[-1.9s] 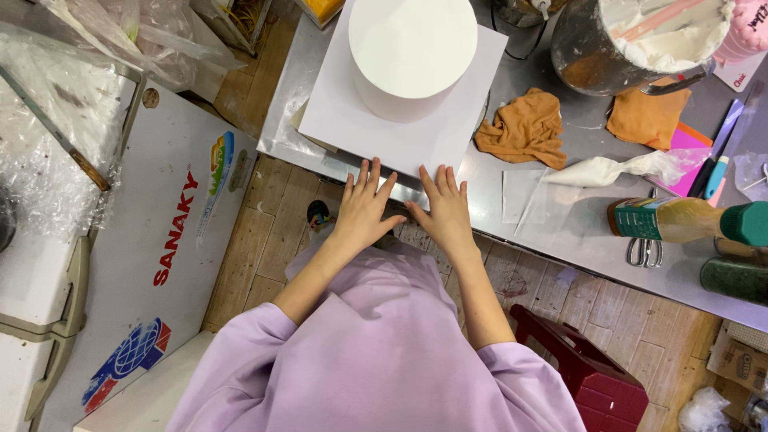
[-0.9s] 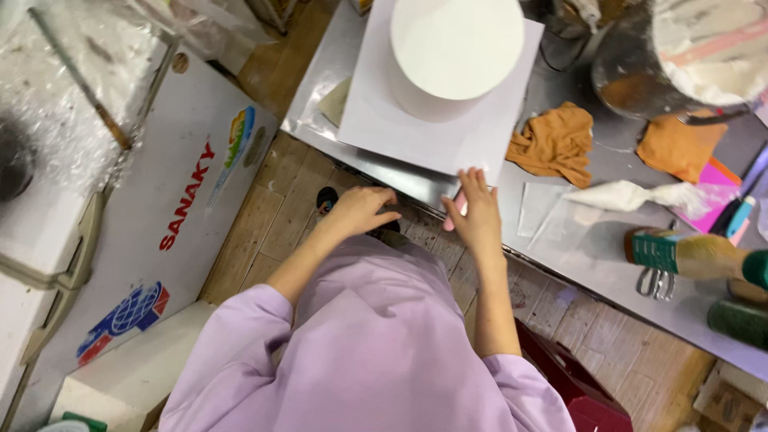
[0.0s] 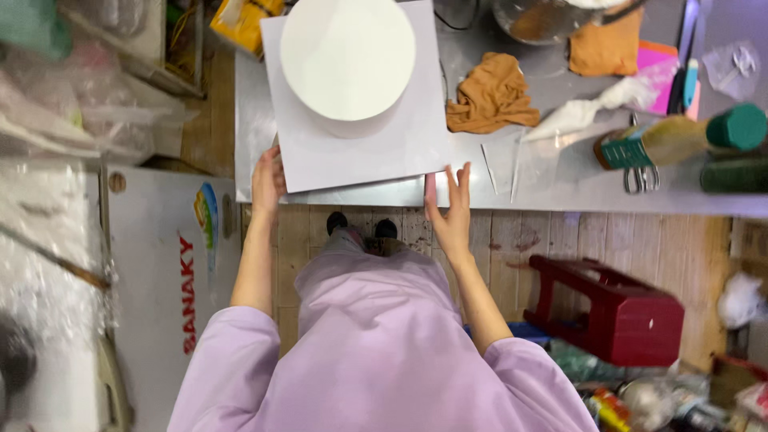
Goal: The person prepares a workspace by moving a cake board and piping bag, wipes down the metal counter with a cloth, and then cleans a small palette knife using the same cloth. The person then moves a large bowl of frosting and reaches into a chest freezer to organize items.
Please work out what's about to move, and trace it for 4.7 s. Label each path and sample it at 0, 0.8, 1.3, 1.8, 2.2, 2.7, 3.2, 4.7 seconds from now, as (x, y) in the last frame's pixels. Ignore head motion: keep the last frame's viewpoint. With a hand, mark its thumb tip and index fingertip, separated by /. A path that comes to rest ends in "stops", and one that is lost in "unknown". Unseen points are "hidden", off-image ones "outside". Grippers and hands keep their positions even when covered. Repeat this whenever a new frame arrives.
square white cake board with round white cake: (354, 94) (337, 97) (376, 107) stops
piping bag of white frosting: (588, 110) (587, 101) (728, 69) (653, 181) (563, 269) (680, 321) outside (618, 384)
left hand: (267, 156)/(274, 147) (271, 175)/(275, 172) (563, 169)/(564, 139) (612, 192)/(637, 173) (558, 275)/(562, 266) (655, 362)/(664, 357) unknown
right hand: (428, 198)/(448, 167) (578, 100)/(609, 101) (640, 83)/(691, 54) (549, 181)/(543, 159) (493, 235)/(476, 230) (598, 272)/(567, 245) (728, 386)/(696, 384) (581, 365)/(569, 361)

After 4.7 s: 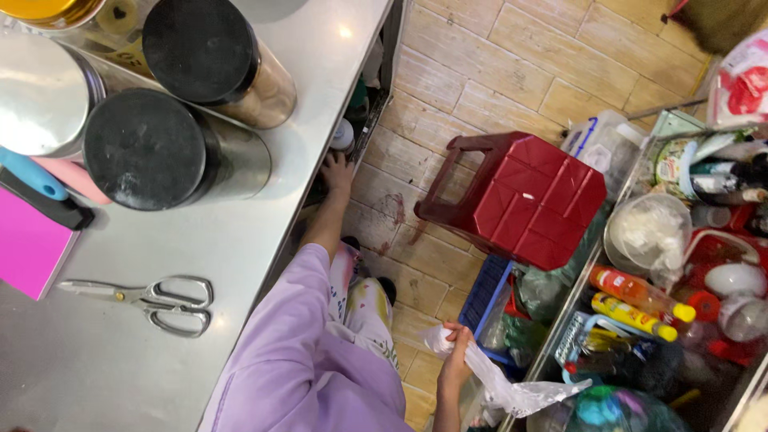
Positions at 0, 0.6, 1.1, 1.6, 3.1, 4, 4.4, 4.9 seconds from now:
piping bag of white frosting: (482, 366) (501, 371) outside hidden hidden hidden outside outside
left hand: (350, 167)/(352, 159) (388, 195)/(386, 176) (386, 364)/(385, 337) outside outside outside outside outside
right hand: (466, 330)/(450, 340) (491, 328)/(470, 339) (524, 419)/(485, 420) outside outside outside (158, 353)/(180, 323) (162, 429)/(174, 385)

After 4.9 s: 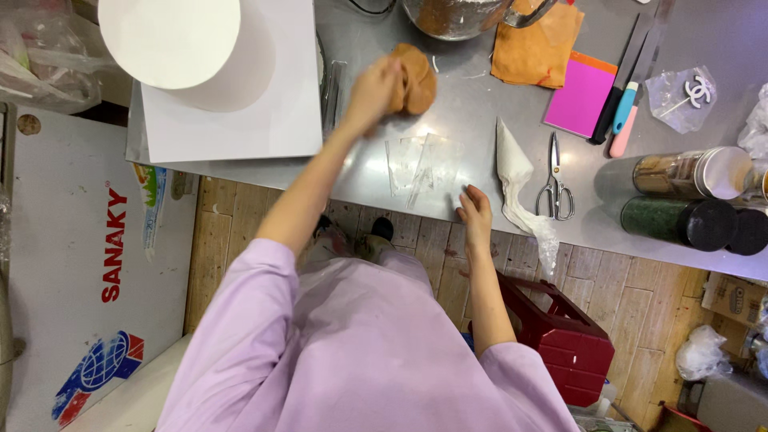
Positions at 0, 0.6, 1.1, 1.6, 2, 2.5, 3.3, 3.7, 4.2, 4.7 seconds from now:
orange cloth: (410, 80) (372, 196) (394, 193) (400, 231) (407, 212) (384, 161) (405, 161) (404, 137) (411, 143) (444, 228)
large clear plastic scraper sheet: (434, 172) (437, 178) (428, 214) (458, 229) (466, 208) (461, 256) (534, 228) (519, 237) (422, 209) (444, 217)
left hand: (396, 64)/(396, 72) (357, 218)/(368, 203) (400, 221)/(401, 197) (428, 235)/(418, 250) (416, 230)/(414, 198) (404, 183)/(398, 158) (436, 195)/(429, 167) (421, 155)/(412, 139) (427, 179)/(420, 165) (435, 268)/(431, 230)
right hand: (464, 196)/(469, 187) (441, 173)/(464, 168) (452, 189)/(453, 192) (495, 182)/(477, 197) (501, 194)/(489, 215) (480, 233)/(475, 236) (555, 245)/(543, 220) (535, 239)/(525, 234) (439, 230)/(437, 216) (447, 241)/(447, 235)

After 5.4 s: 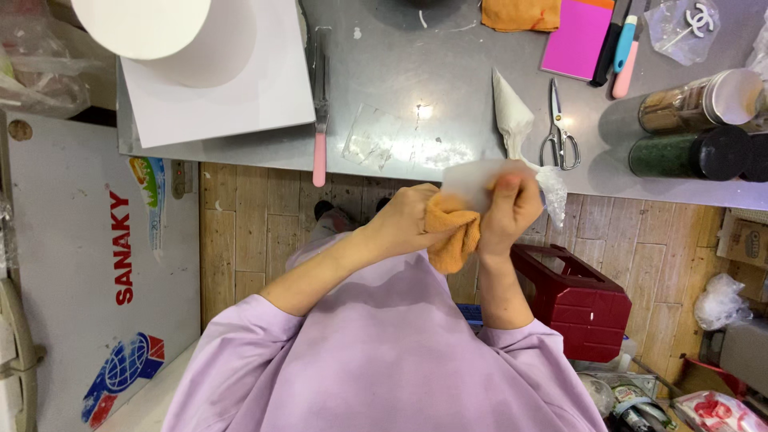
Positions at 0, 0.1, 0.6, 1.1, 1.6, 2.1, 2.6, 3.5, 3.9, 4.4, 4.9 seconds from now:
orange cloth: (451, 228) (449, 217) (427, 188) (424, 147) (438, 173) (436, 242) (439, 169) (404, 169) (428, 131) (526, 85) (452, 129)
palette knife with pink handle: (320, 108) (320, 108) (320, 108) (320, 108) (320, 108) (320, 108) (320, 108) (362, 109) (447, 101) (454, 151) (449, 114)
large clear plastic scraper sheet: (474, 184) (497, 173) (492, 161) (446, 152) (505, 146) (539, 77) hidden hidden hidden hidden hidden
left hand: (455, 228)/(468, 213) (460, 228)/(465, 215) (444, 200)/(440, 188) (382, 177)/(434, 158) (420, 202)/(432, 163) (436, 232)/(442, 222) (458, 230)/(478, 201) (358, 171)/(347, 160) (407, 181)/(396, 169) (407, 222)/(396, 206) (418, 169)/(405, 201)
right hand: (517, 176)/(498, 188) (542, 166)/(516, 178) (503, 172)/(469, 142) (428, 215)/(434, 149) (485, 169)/(493, 114) (555, 116)/(530, 76) (485, 176)/(456, 147) (416, 166)/(405, 156) (435, 125)/(440, 115) (554, 79)/(557, 71) (494, 129)/(469, 115)

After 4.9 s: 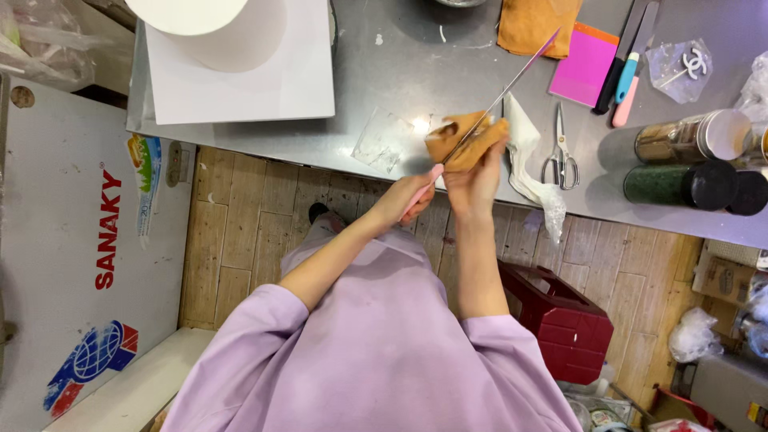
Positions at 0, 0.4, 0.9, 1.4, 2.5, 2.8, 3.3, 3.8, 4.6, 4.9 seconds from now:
orange cloth: (466, 138) (533, 111) (514, 121) (539, 92) (467, 164) (493, 164) (425, 135) (377, 152) (437, 137) (431, 159)
palette knife with pink handle: (482, 119) (499, 154) (460, 105) (483, 146) (474, 90) stops
left hand: (434, 173)/(417, 203) (456, 193)/(434, 220) (423, 180)/(419, 177) (427, 204)/(414, 200) (423, 148)/(438, 153) (434, 150)/(438, 142) (450, 111)/(447, 109) (327, 119)/(332, 120) (370, 97)/(375, 95) (363, 164)/(371, 159)
right hand: (506, 141)/(483, 126) (558, 97)/(535, 97) (530, 118)/(519, 101) (577, 77)/(555, 77) (523, 169)/(497, 147) (547, 197)/(523, 134) (501, 194)/(499, 145) (440, 191)/(429, 156) (529, 108)/(521, 107) (501, 197)/(499, 187)

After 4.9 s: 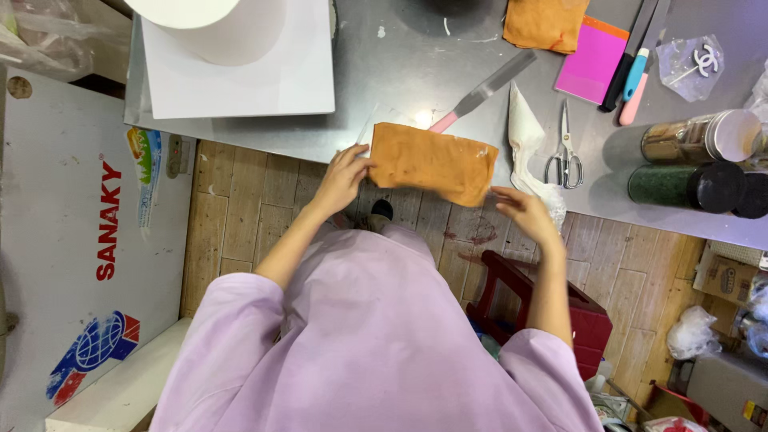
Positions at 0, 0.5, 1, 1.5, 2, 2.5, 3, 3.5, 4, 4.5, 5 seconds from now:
orange cloth: (432, 162) (428, 163) (414, 155) (403, 156) (340, 174) (285, 186) (378, 197) (392, 264) (402, 250) (423, 256) (403, 165)
small clear plastic scraper sheet: (384, 130) (384, 130) (384, 130) (384, 130) (384, 130) (369, 124) (381, 169) (408, 267) (431, 250) (449, 242) (408, 179)
left hand: (363, 166)/(371, 161) (381, 164)/(368, 155) (394, 160)/(389, 159) (410, 208)/(412, 204) (337, 189)/(333, 167) (294, 190)/(279, 174) (369, 210)/(364, 175) (398, 278)/(386, 256) (415, 261)/(413, 236) (433, 274)/(435, 249) (361, 185)/(391, 145)
right hand: (502, 201)/(500, 190) (471, 191)/(474, 198) (441, 182)/(451, 169) (419, 167)/(429, 171) (390, 167)/(392, 170) (390, 132)/(395, 122) (390, 199)/(392, 196) (409, 263)/(434, 253) (447, 234)/(456, 224) (488, 217)/(486, 210) (410, 188)/(418, 186)

